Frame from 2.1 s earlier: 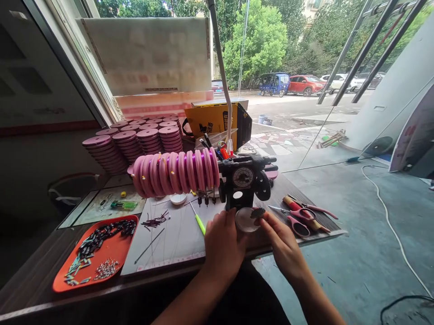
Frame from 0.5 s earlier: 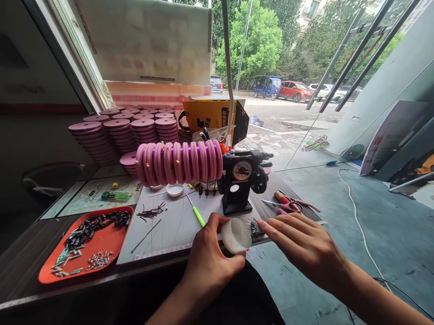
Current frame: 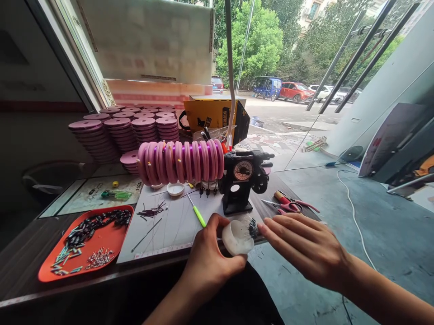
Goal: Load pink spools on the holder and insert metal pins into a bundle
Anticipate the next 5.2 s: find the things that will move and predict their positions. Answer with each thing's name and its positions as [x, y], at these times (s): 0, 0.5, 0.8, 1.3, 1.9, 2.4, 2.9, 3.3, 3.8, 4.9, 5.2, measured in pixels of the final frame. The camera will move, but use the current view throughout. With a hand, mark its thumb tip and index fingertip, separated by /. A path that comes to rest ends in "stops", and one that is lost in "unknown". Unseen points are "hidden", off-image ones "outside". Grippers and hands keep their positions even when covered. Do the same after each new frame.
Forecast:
translucent white plastic cup: [238, 237] [239, 242] [240, 242] [240, 243] [241, 246] [241, 248] [236, 242] [235, 240] [236, 241] [235, 238] [235, 236]
bundle of blue-beaded metal pins: [253, 229] [256, 235] [258, 236] [264, 237] [260, 238] [261, 236] [263, 229] [254, 233] [245, 232] [245, 230] [244, 226]
left hand: [242, 254]/[233, 234] [244, 262]/[236, 237] [245, 261]/[236, 236] [247, 263]/[235, 237] [245, 267]/[237, 240] [249, 271]/[237, 242] [239, 258]/[233, 236] [235, 254]/[232, 232] [231, 251]/[235, 232] [233, 250]/[230, 231] [233, 248]/[230, 232]
right hand: [279, 239]/[262, 233] [283, 244]/[264, 241] [281, 240]/[268, 244] [280, 233]/[278, 245] [283, 240]/[276, 247] [289, 249]/[279, 253] [275, 223]/[272, 232] [271, 225]/[266, 239] [262, 235]/[259, 245] [269, 231]/[260, 241] [268, 229]/[259, 239]

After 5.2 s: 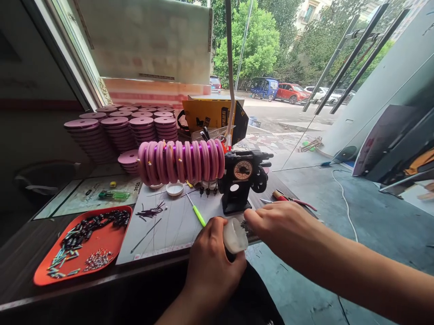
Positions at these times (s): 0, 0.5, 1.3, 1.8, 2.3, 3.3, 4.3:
translucent white plastic cup: [235, 236] [234, 235] [233, 235] [228, 232] [230, 230] [226, 226] [241, 216]
bundle of blue-beaded metal pins: [244, 225] [244, 224] [245, 222] [251, 224] [256, 215] [252, 216] [262, 221]
left hand: [233, 248]/[230, 231] [234, 247]/[229, 230] [239, 246]/[228, 227] [238, 245]/[225, 227] [239, 240]/[226, 225] [234, 233]/[221, 221] [239, 236]/[237, 216]
right hand: [267, 227]/[259, 238] [252, 221]/[258, 230] [252, 214]/[260, 226] [261, 221]/[266, 228] [268, 218]/[272, 225] [263, 223]/[265, 232] [269, 225]/[264, 234]

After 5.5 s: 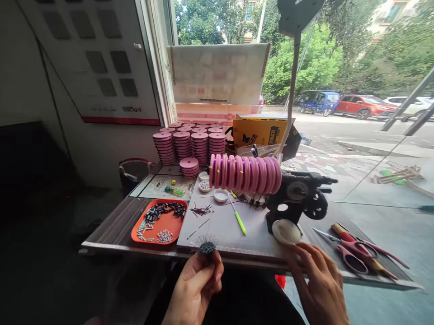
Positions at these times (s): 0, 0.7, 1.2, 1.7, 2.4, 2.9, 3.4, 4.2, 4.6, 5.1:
bundle of blue-beaded metal pins: [207, 247] [209, 240] [203, 289] [182, 310] [211, 271] [200, 277] [200, 277] [199, 281] [203, 300] [198, 300]
left hand: [221, 260]/[221, 260] [231, 245]/[230, 237] [225, 301]/[217, 308] [199, 318]/[192, 323] [219, 287]/[219, 283] [211, 280]/[202, 298] [210, 282]/[207, 289] [209, 283]/[209, 293] [212, 294]/[209, 316] [214, 294]/[215, 307]
right hand: [288, 262]/[288, 249] [241, 215]/[238, 221] [240, 302]/[232, 302] outside [306, 244]/[313, 255] [230, 299]/[230, 312] [229, 298]/[230, 313] [229, 293]/[229, 306] [226, 289]/[225, 302] [228, 288]/[227, 303]

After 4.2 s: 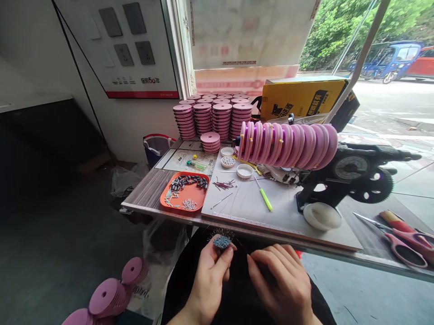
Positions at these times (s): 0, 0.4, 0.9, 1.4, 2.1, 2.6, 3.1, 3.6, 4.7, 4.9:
bundle of blue-beaded metal pins: [222, 242] [226, 257] [222, 256] [224, 266] [202, 233] [204, 239] [206, 241] [214, 259] [174, 190] [175, 190]
left hand: [232, 244]/[231, 253] [235, 254]/[232, 270] [237, 254]/[238, 264] [240, 258]/[245, 260] [215, 232]/[218, 245] [217, 244]/[219, 252] [218, 246]/[219, 252] [218, 256]/[221, 266] [173, 199]/[171, 203] [171, 197]/[172, 200]
right hand: [254, 255]/[254, 266] [251, 252]/[249, 262] [253, 251]/[252, 263] [249, 255]/[248, 264] [248, 259]/[243, 270] [244, 263]/[240, 268] [240, 265]/[235, 276] [241, 260]/[237, 270] [236, 265]/[230, 275] [237, 265]/[228, 274]

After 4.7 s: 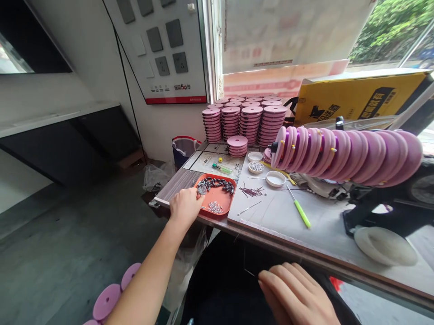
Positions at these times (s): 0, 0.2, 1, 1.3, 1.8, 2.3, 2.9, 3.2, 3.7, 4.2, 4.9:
bundle of blue-beaded metal pins: [202, 189] [203, 189] [205, 227] [215, 234] [213, 234] [213, 235] [215, 253] [216, 255] [236, 260] [231, 240] [231, 247]
left hand: [200, 197]/[198, 201] [199, 195]/[199, 198] [227, 236]/[221, 238] [241, 243]/[232, 242] [240, 244]/[231, 242] [239, 243]/[231, 242] [237, 249]/[233, 251] [237, 250]/[234, 253] [257, 263]/[252, 252] [247, 247]/[248, 247] [247, 250]/[242, 255]
right hand: [270, 277]/[262, 285] [271, 277]/[260, 284] [270, 280]/[261, 283] [269, 276]/[260, 283] [268, 276]/[261, 284] [267, 273]/[260, 283] [271, 274]/[266, 278] [275, 273]/[269, 277] [265, 262]/[262, 269] [273, 269]/[267, 275] [267, 270]/[261, 280]

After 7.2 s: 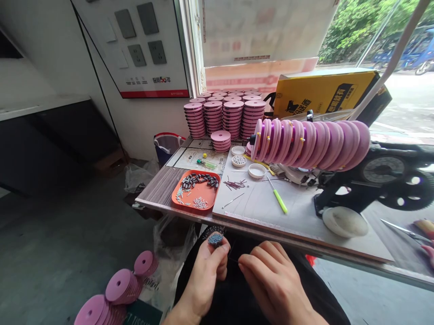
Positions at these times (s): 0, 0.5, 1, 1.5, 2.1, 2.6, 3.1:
bundle of blue-beaded metal pins: [215, 238] [220, 239] [223, 240] [224, 243] [220, 241] [215, 246] [210, 237]
left hand: [231, 243]/[226, 250] [232, 243]/[222, 253] [233, 248]/[223, 256] [235, 251]/[229, 256] [235, 245]/[229, 249] [238, 247]/[232, 250] [222, 236]/[223, 247]
right hand: [247, 261]/[242, 270] [248, 261]/[241, 270] [248, 261]/[241, 271] [252, 254]/[246, 263] [253, 252]/[253, 267] [253, 254]/[251, 267] [245, 264]/[250, 286]

